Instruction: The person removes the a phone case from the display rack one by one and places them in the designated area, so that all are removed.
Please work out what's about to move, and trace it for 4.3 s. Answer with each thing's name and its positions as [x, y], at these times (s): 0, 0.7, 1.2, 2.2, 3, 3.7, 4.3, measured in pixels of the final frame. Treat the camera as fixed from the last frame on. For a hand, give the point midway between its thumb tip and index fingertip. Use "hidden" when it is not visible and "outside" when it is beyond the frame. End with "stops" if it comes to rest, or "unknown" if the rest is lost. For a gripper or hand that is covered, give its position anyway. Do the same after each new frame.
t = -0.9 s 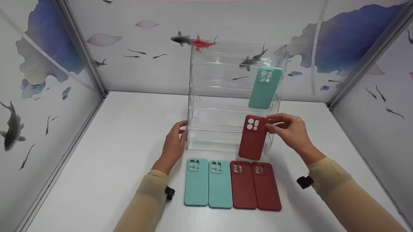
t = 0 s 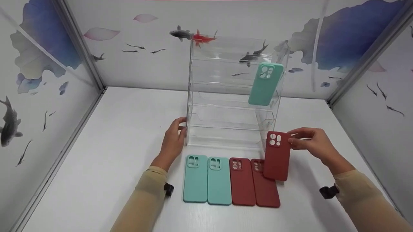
dark red phone case: [277, 156] [290, 177] [289, 181] stops
right hand: [289, 138] [299, 156] [294, 159] [291, 163] [290, 143] [291, 95] [285, 68]

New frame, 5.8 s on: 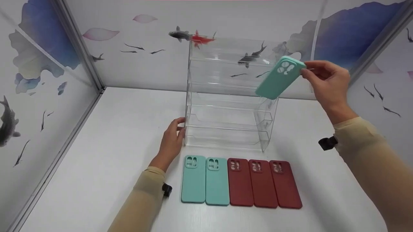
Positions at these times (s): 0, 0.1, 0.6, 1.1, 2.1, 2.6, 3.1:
mint green phone case: [280, 78] [284, 76] [303, 92] [304, 122] [309, 176] [307, 183] [307, 186]
right hand: [305, 69] [311, 69] [329, 83] [326, 110] [318, 155] [311, 162] [309, 166]

